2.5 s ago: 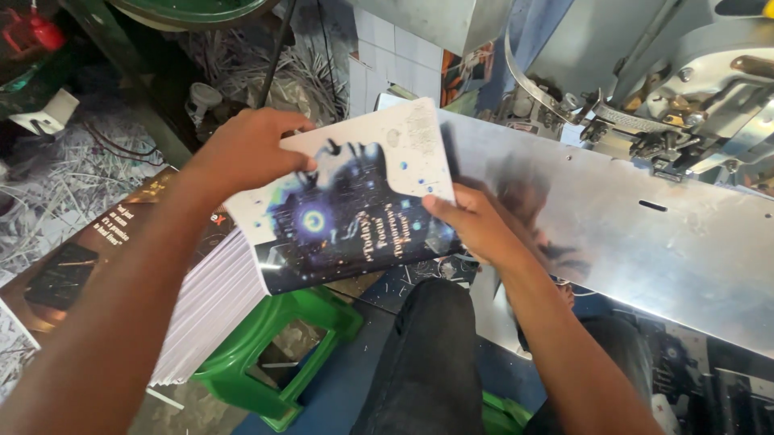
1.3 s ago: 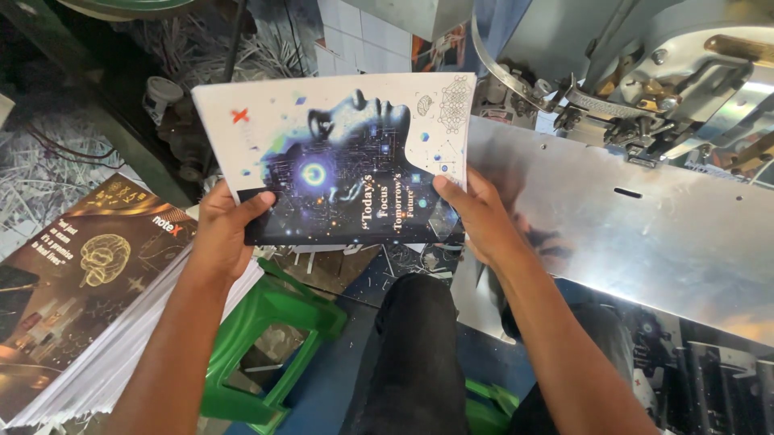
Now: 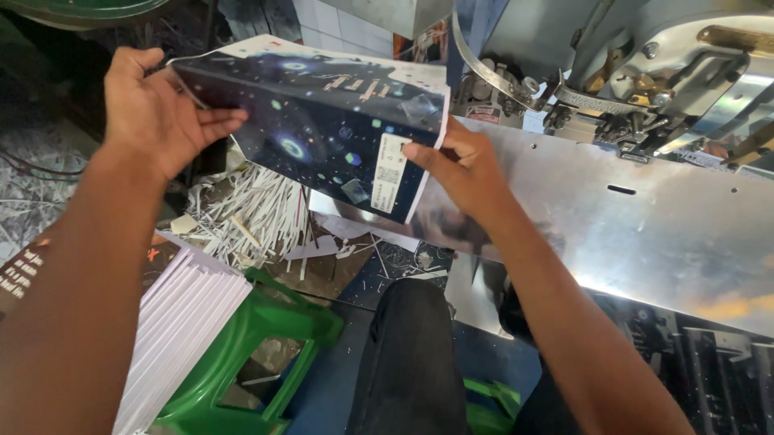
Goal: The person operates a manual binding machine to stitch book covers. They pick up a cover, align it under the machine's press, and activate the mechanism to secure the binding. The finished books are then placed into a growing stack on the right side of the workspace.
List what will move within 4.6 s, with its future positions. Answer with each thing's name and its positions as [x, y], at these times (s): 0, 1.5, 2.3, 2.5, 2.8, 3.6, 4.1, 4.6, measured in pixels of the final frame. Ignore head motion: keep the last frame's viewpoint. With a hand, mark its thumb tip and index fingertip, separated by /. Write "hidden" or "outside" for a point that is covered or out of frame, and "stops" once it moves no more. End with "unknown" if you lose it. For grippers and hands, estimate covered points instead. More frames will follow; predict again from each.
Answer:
notebook with blue face and space cover: [324, 127] [448, 181] [508, 201] [530, 205] [552, 208] [553, 208] [591, 221] [621, 229]
left hand: [156, 53]/[224, 68] [372, 119]/[362, 114] [429, 139]/[414, 137] [447, 145]/[432, 142] [467, 148]/[463, 105] [473, 151]/[472, 107] [514, 168]/[510, 120] [542, 175]/[539, 127]
right hand: [412, 154]/[405, 144] [551, 162]/[544, 174] [622, 181]/[614, 181] [646, 182]/[639, 185] [666, 190]/[683, 207] [671, 197]/[691, 165] [713, 211]/[732, 182] [755, 219]/[769, 187]

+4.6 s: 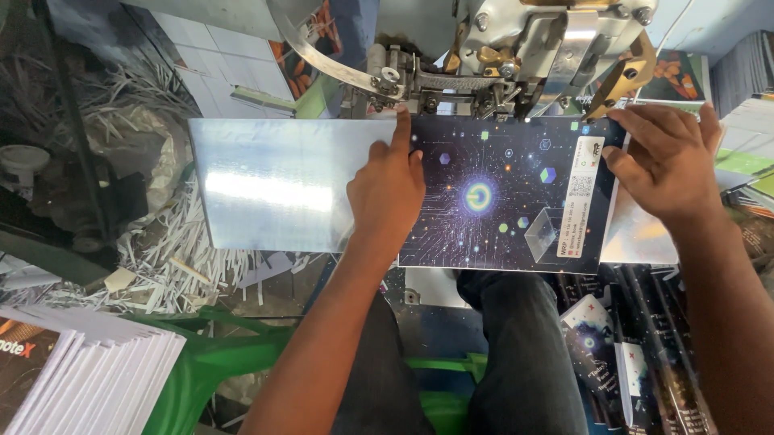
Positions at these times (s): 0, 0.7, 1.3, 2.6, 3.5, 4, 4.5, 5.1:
notebook with blue face and space cover: [503, 192] [558, 194] [574, 195] outside [707, 238] [760, 247] outside outside
left hand: [418, 158]/[401, 110] [468, 175]/[468, 139] [486, 179]/[486, 143] outside [635, 177]/[642, 180] [637, 187]/[622, 198] [648, 220]/[620, 195] [646, 229]/[626, 203]
right hand: [613, 155]/[619, 122] [545, 159]/[550, 118] [553, 161]/[556, 118] outside [744, 313]/[736, 285] [771, 339]/outside outside outside

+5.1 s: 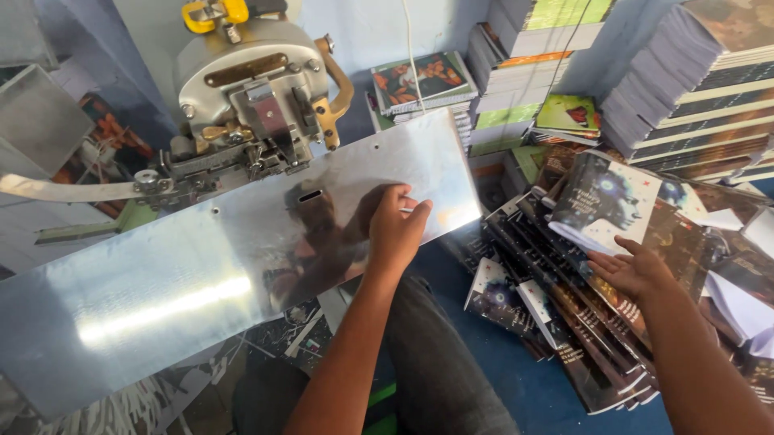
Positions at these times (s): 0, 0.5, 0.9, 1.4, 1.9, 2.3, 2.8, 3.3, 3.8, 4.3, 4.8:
left hand: [427, 202]/[411, 187] [416, 203]/[404, 186] [364, 223]/[352, 204] [237, 269]/[225, 251] [113, 334]/[92, 316] outside outside outside outside outside outside
right hand: [617, 237]/[608, 253] [608, 173]/[602, 168] [470, 166]/[467, 144] [285, 254]/[262, 227] [170, 285]/[123, 238] [123, 303]/[91, 240] [133, 308]/[108, 246] [140, 300]/[110, 244] outside outside outside

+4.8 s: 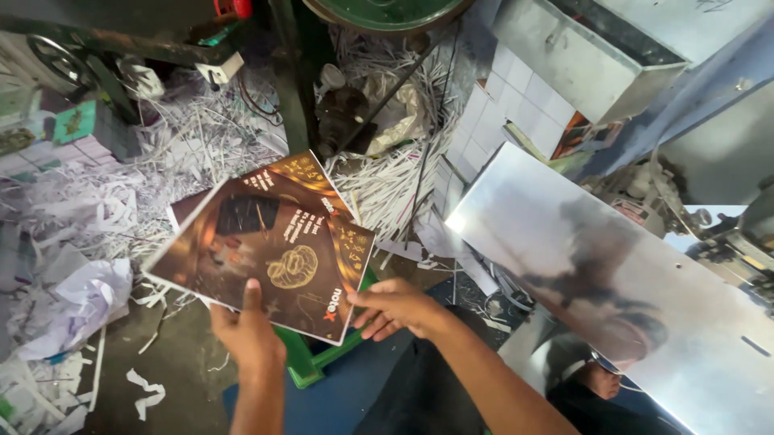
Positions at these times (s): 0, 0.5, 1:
brown noteX notebook: [266, 257] [389, 229] [532, 251]
left hand: [255, 285]/[235, 273] [348, 216]/[335, 196] [465, 218]/[480, 195]
right hand: [354, 297]/[355, 312] [479, 273]/[472, 266] [535, 275]/[535, 235]

